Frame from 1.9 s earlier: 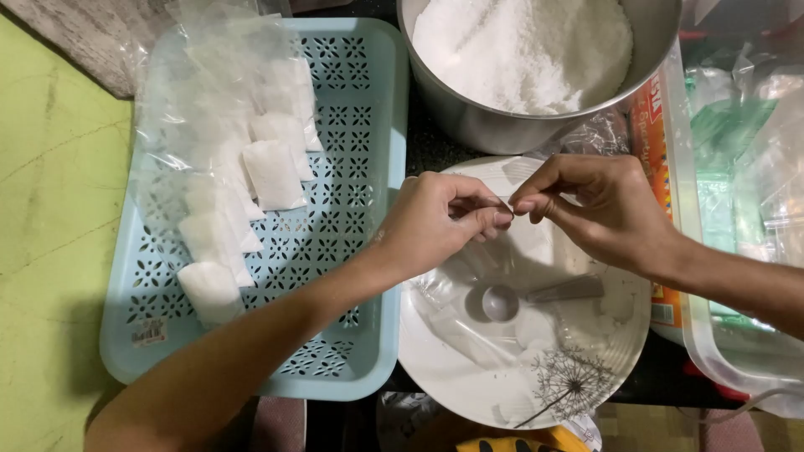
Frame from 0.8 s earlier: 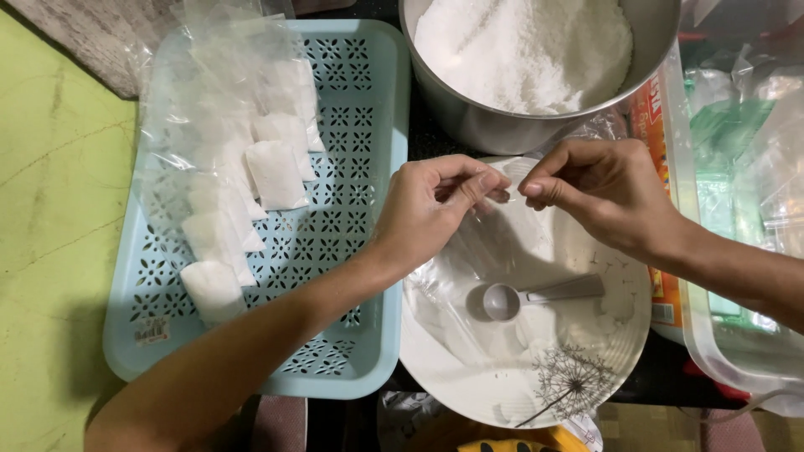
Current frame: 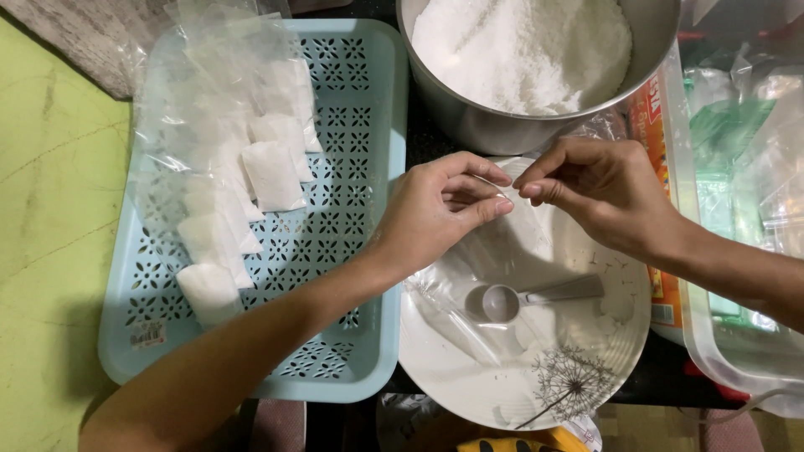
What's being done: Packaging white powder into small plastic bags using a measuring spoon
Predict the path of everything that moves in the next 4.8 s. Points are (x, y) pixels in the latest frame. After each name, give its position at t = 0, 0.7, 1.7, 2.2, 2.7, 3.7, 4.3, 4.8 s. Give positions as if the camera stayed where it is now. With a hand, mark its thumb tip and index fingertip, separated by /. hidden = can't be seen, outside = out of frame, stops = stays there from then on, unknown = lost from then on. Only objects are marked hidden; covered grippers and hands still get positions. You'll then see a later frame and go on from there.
small clear plastic bag: (494, 241) (493, 249) (493, 243) (495, 243) (498, 244) (492, 263) (496, 257) (497, 249)
left hand: (512, 207)/(508, 182) (519, 209)/(506, 209) (509, 186)/(505, 169) (509, 201)/(497, 175) (512, 209)/(506, 181) (501, 236)/(520, 185) (503, 238)/(515, 182) (502, 243)/(515, 195)
right hand: (527, 195)/(522, 189) (523, 206)/(514, 203) (523, 202)/(519, 157) (520, 204)/(525, 178) (529, 184)/(530, 173) (543, 211)/(516, 213) (524, 229)/(505, 201) (524, 231)/(511, 221)

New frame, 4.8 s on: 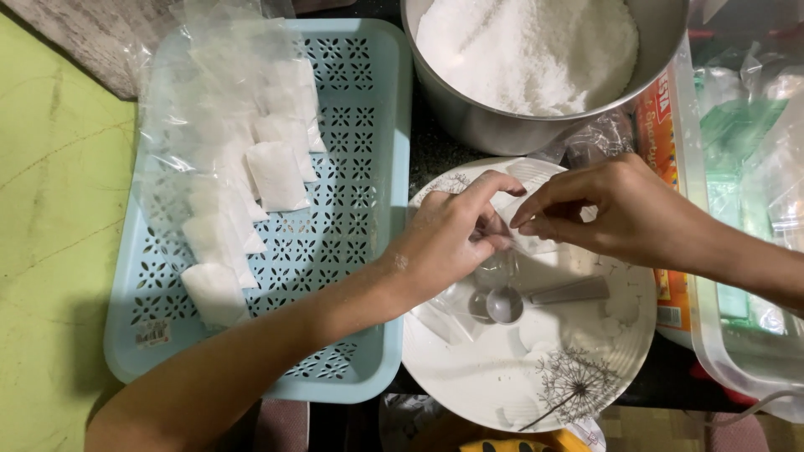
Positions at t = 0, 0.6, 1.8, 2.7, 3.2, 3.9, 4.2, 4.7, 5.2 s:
small clear plastic bag: (502, 251) (502, 245) (521, 216) (523, 203) (529, 192) (530, 189) (531, 184) (523, 185) (523, 190)
gray measuring spoon: (539, 296) (539, 296) (554, 210) outside (571, 34) (525, 29) outside (530, 76) (567, 63)
left hand: (507, 245)/(521, 197) (484, 231)/(519, 191) (514, 236)/(516, 187) (522, 226)/(514, 181) (525, 222)/(517, 175) (524, 219)/(518, 174) (526, 218)/(519, 168) (522, 213)/(513, 171) (521, 213)/(511, 168)
right hand: (530, 233)/(517, 223) (540, 252)/(505, 220) (629, 225)/(577, 186) outside (614, 8)/(622, 35) (553, 10)/(530, 22) outside (547, 79)/(549, 67) (588, 65)/(582, 67)

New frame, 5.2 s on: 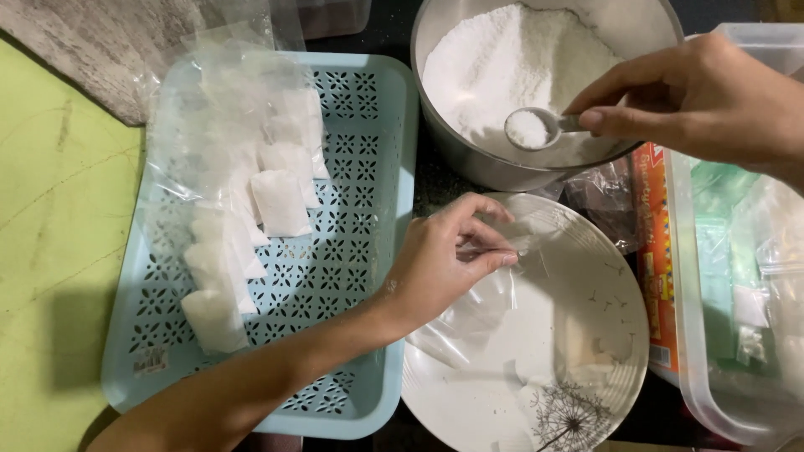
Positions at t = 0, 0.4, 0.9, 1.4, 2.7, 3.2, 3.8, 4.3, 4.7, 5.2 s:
gray measuring spoon: (565, 124) (594, 166) (558, 200) (555, 218) (545, 130) (566, 124) (597, 187) (569, 193) (554, 208) (564, 104)
right hand: (585, 126)/(580, 124) (611, 186)/(595, 149) (583, 196)/(576, 183) (596, 207)/(575, 208) (559, 125)/(554, 120) (588, 123)/(574, 124) (610, 198)/(590, 172) (573, 202)/(576, 174) (582, 202)/(567, 197) (589, 100)/(580, 87)

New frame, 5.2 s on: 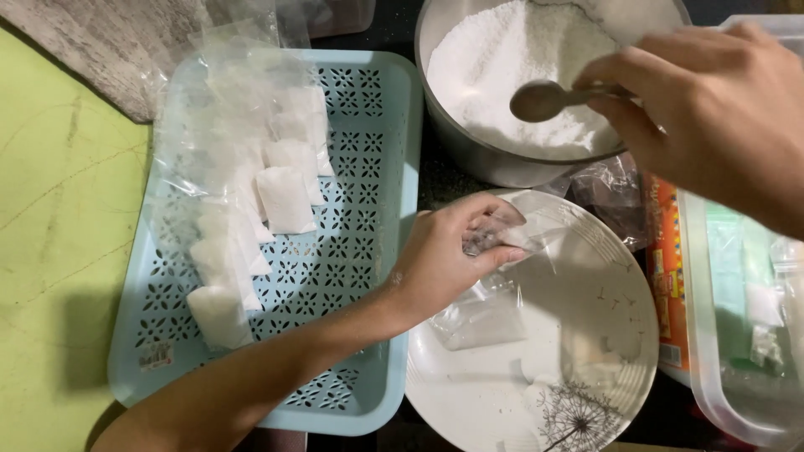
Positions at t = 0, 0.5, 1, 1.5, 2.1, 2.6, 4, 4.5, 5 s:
gray measuring spoon: (572, 97) (515, 95) (568, 127) (581, 122) (597, 182) (562, 199) (560, 134) (573, 117) (606, 173)
right hand: (597, 93)/(588, 79) (545, 83)/(515, 91) (572, 134)/(569, 117) (598, 127)/(581, 114) (610, 192)/(591, 166) (589, 195)/(577, 187) (583, 134)/(567, 127) (591, 116)/(589, 116) (613, 190)/(602, 156)

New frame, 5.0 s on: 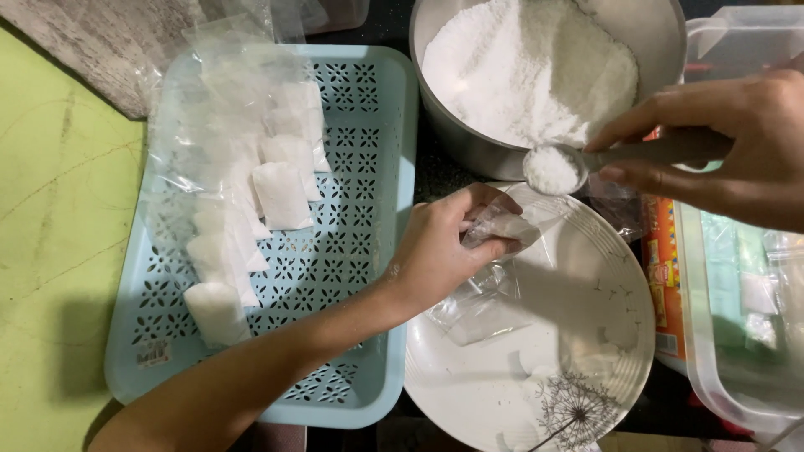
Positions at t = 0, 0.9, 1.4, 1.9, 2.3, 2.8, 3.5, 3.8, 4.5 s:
gray measuring spoon: (601, 161) (560, 190) (538, 61) (536, 121) (564, 125) (585, 116) (566, 180) (554, 189) (573, 168)
right hand: (608, 178)/(597, 144) (583, 194)/(575, 184) (565, 52)/(537, 46) (550, 119)/(548, 111) (579, 122)/(571, 115) (598, 136)/(591, 115) (573, 191)/(570, 165) (576, 184)/(569, 170) (596, 167)/(599, 155)

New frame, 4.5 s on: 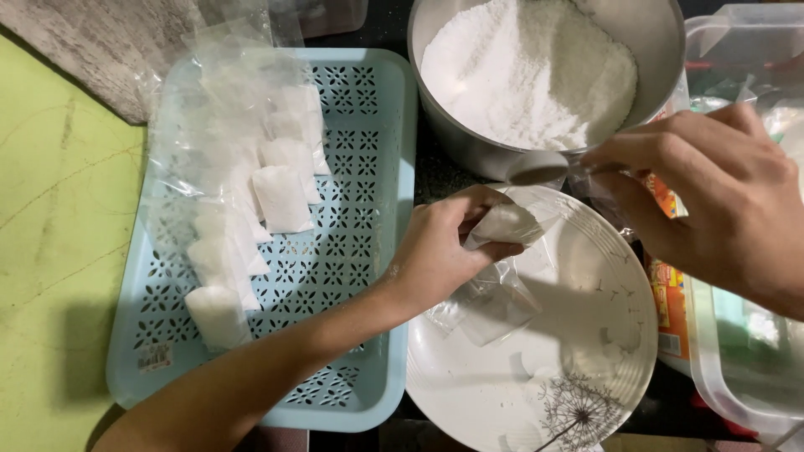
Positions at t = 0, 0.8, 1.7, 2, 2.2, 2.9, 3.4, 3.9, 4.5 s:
small clear plastic bag: (513, 221) (516, 223) (515, 224) (512, 224) (514, 218) (514, 230) (510, 241) (517, 239) (524, 246)
gray measuring spoon: (573, 169) (536, 110) (598, 129) (585, 179) (559, 198) (578, 216) (573, 235) (600, 228) (700, 198)
left hand: (526, 252)/(514, 206) (524, 257)/(515, 216) (525, 257)/(512, 214) (524, 252)/(514, 206) (528, 258)/(512, 193) (527, 268)/(522, 228) (523, 253)/(526, 238) (522, 249)/(528, 240) (526, 263)/(534, 252)
right hand: (596, 169)/(599, 157) (559, 100)/(549, 100) (624, 148)/(613, 120) (596, 189)/(585, 161) (582, 195)/(577, 187) (563, 233)/(552, 209) (551, 250)/(547, 228) (561, 252)/(551, 209) (608, 218)/(610, 202)

